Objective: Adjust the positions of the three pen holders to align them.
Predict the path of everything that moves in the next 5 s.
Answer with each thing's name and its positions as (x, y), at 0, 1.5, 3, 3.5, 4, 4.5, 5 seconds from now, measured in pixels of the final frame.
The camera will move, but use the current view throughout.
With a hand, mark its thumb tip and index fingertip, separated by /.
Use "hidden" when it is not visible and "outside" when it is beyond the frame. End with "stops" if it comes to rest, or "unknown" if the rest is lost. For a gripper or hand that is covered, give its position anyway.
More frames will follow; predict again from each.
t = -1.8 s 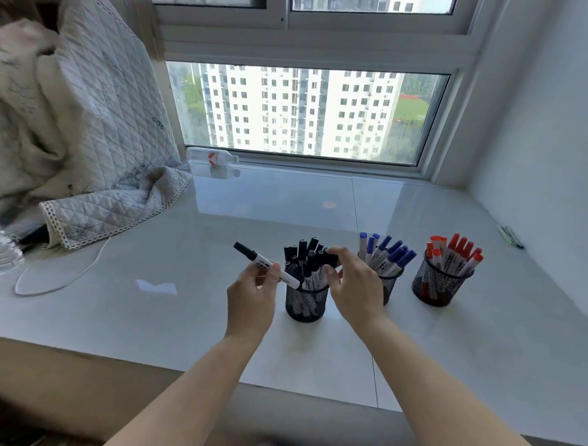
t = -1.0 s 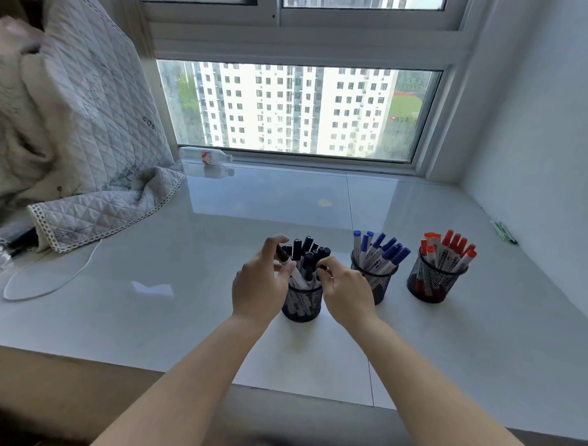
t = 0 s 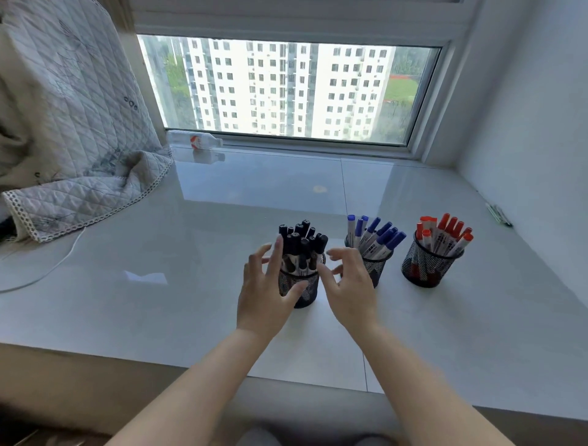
mesh pen holder with black markers: (300, 285) (270, 255) stops
mesh pen holder with blue markers: (370, 267) (346, 289) (340, 323) stops
blue-capped white marker: (351, 235) (351, 235) (320, 287) (293, 259) (294, 227) (279, 247) (307, 268)
blue-capped white marker: hidden (340, 259) (338, 280) (347, 244) (416, 204) (383, 252) (363, 289)
left hand: (304, 281)/(279, 235) (269, 283)/(241, 261) (324, 267)/(316, 277) (271, 234)/(276, 250) (278, 248)/(285, 240) (305, 258)/(306, 258) (323, 275)/(316, 274)
right hand: (319, 263)/(325, 254) (326, 298)/(356, 281) (337, 259)/(325, 254) (359, 218)/(359, 218) (397, 221)/(397, 215) (368, 254)/(362, 264) (353, 294)/(374, 265)

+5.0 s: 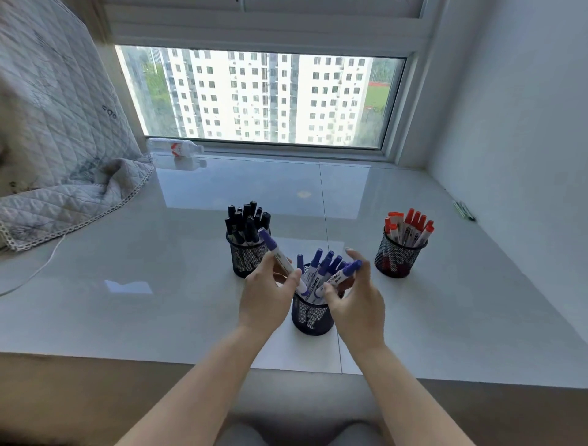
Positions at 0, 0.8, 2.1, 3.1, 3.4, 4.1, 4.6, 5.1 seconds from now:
mesh pen holder with blue markers: (313, 311) (313, 311) (323, 307) (311, 255) (310, 255) (315, 253) stops
mesh pen holder with red markers: (399, 255) (399, 255) (399, 255) (398, 251) (396, 260) (354, 311) (341, 317) (343, 320)
blue-capped white marker: (283, 262) (298, 276) (306, 293) hidden hidden hidden hidden hidden
blue-capped white marker: (336, 280) (336, 295) (338, 295) hidden hidden hidden hidden hidden
red-capped white marker: hidden hidden hidden (394, 238) (394, 238) (394, 238) (327, 302) (326, 302)
red-capped white marker: hidden hidden hidden (420, 239) (420, 239) (420, 239) (420, 239) (356, 303)
left hand: (297, 267)/(290, 266) (308, 274)/(287, 242) (342, 317)/(312, 281) (324, 259)/(297, 239) (321, 262)/(293, 244) (310, 293)/(315, 292) (321, 289)/(318, 290) (333, 292)/(328, 292)
right hand: (325, 283)/(343, 255) (331, 287)/(335, 275) (393, 269)/(403, 263) (379, 254)/(408, 245) (375, 266)/(405, 255) (331, 318)/(362, 296) (314, 321)/(352, 294) (356, 294)/(368, 293)

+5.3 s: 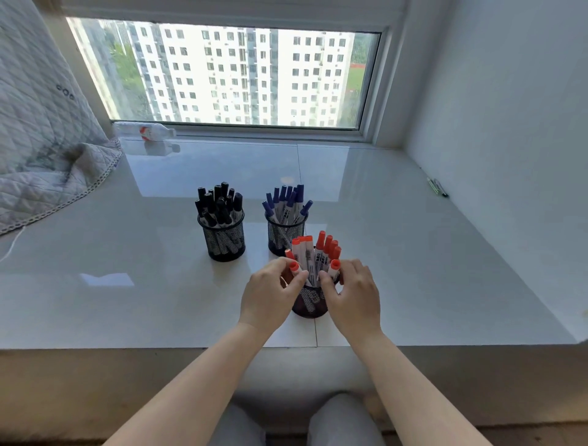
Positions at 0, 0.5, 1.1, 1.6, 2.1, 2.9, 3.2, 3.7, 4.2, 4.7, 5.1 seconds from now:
red-capped white marker: (300, 279) (273, 241) (254, 223) (265, 234) (279, 251) (298, 273) hidden hidden hidden hidden hidden
red-capped white marker: (331, 277) (346, 244) (381, 232) (347, 259) (332, 267) (332, 270) hidden hidden hidden hidden hidden
red-capped white marker: hidden hidden hidden hidden hidden hidden hidden (300, 260) (300, 261) (282, 232) (257, 206)
red-capped white marker: hidden hidden hidden hidden hidden hidden hidden (310, 260) (310, 262) (317, 235) (335, 194)
left hand: (304, 268)/(301, 272) (248, 225)/(253, 235) (273, 236)/(273, 229) (282, 239)/(288, 244) (300, 256)/(281, 234) (301, 250)/(298, 243) (306, 261)/(303, 254) (299, 250)/(292, 234) (304, 243)/(295, 247) (280, 205)/(281, 209) (236, 194)/(238, 203)
right hand: (322, 272)/(331, 274) (351, 226)/(356, 238) (356, 228)/(361, 224) (333, 259)/(341, 258) (333, 256)/(335, 246) (333, 257)/(338, 248) (329, 252)/(336, 245) (298, 245)/(303, 226) (306, 245)/(307, 239) (316, 206)/(327, 207) (361, 185)/(367, 192)

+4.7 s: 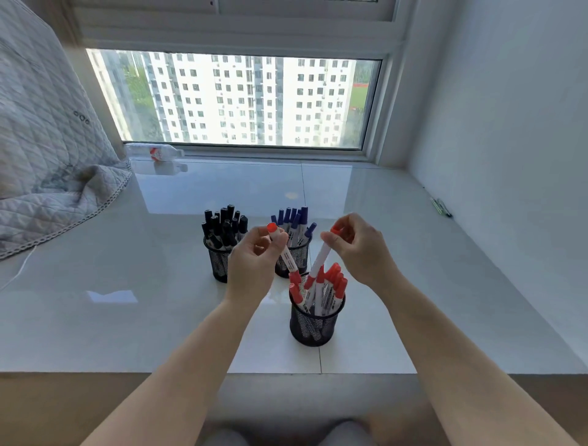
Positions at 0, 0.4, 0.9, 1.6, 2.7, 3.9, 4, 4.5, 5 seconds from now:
red-capped white marker: (287, 257) (262, 231) (281, 232) (268, 236) (290, 269) hidden hidden hidden hidden
red-capped white marker: (321, 259) (338, 220) (358, 216) (354, 269) (335, 304) hidden hidden hidden hidden
red-capped white marker: hidden hidden hidden hidden hidden (308, 283) (310, 273) (355, 217) (360, 249)
left hand: (284, 230)/(285, 235) (242, 220)/(243, 229) (278, 247)/(293, 239) (281, 243)/(287, 253) (298, 265)/(267, 233) (339, 314)/(306, 274) (338, 312)/(308, 274) (337, 312)/(306, 271) (337, 310)/(305, 270)
right hand: (320, 230)/(331, 232) (364, 211)/(370, 218) (343, 234)/(333, 222) (339, 267)/(337, 269) (336, 290)/(331, 277) (305, 269)/(304, 264) (309, 257)/(310, 253) (379, 235)/(376, 236) (338, 255)/(331, 255)

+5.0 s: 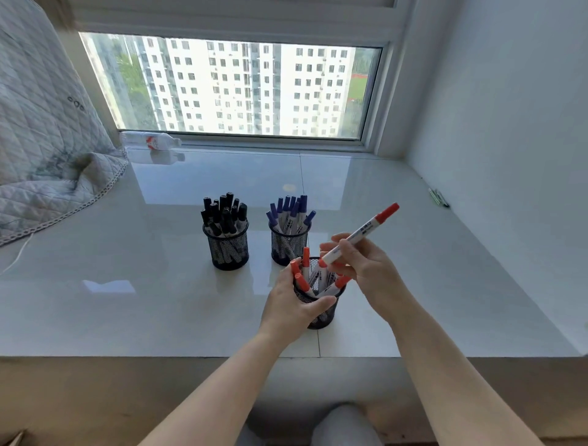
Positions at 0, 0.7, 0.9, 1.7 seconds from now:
mesh pen holder with red markers: (318, 303) (316, 303) (316, 304) (329, 273)
red-capped white marker: (359, 235) (327, 278) (320, 286) hidden
left hand: (336, 295)/(305, 257) (338, 296)/(307, 257) (338, 297)/(310, 258) (299, 321)/(292, 297)
right hand: (338, 241)/(331, 241) (324, 269)/(321, 251) (322, 272)/(312, 263) (312, 279)/(343, 257)

